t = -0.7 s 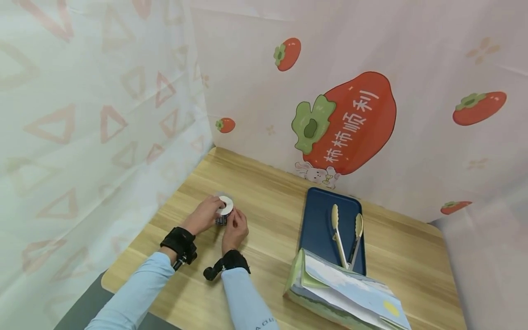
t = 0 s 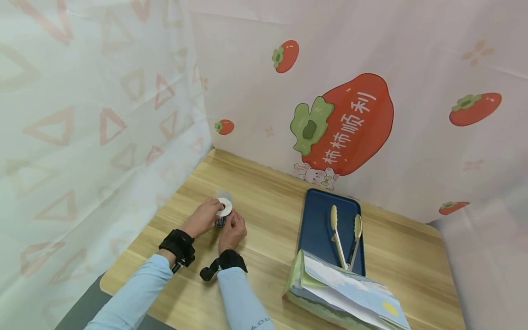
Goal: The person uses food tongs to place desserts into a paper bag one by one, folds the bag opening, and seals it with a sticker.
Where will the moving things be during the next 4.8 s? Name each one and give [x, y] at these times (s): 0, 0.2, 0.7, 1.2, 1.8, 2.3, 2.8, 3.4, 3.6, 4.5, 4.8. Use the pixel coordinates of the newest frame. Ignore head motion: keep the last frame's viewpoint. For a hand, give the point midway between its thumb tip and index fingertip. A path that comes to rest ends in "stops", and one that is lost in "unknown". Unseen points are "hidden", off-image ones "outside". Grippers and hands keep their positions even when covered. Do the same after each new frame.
blue rectangular sticker: hidden hidden hidden hidden hidden [240, 224] [255, 224] [253, 227] [244, 221] [241, 225] [281, 241]
left hand: [216, 214] [216, 214] [216, 214] [216, 214] [216, 215] [216, 215] [234, 220] [238, 226] [235, 227] [235, 218] [268, 226]
right hand: [227, 211] [227, 212] [225, 212] [225, 212] [225, 213] [243, 226] [257, 229] [251, 225] [247, 224] [246, 220] [284, 228]

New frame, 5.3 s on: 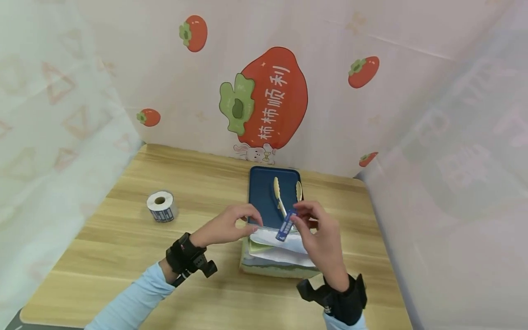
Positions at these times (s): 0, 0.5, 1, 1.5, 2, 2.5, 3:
blue rectangular sticker: [286, 225] [300, 252] [287, 257] [284, 261] [285, 258] stops
left hand: [255, 229] [264, 246] [265, 237] stops
right hand: [288, 214] [299, 241] [286, 251] [283, 251] [283, 250] [283, 245] [287, 246]

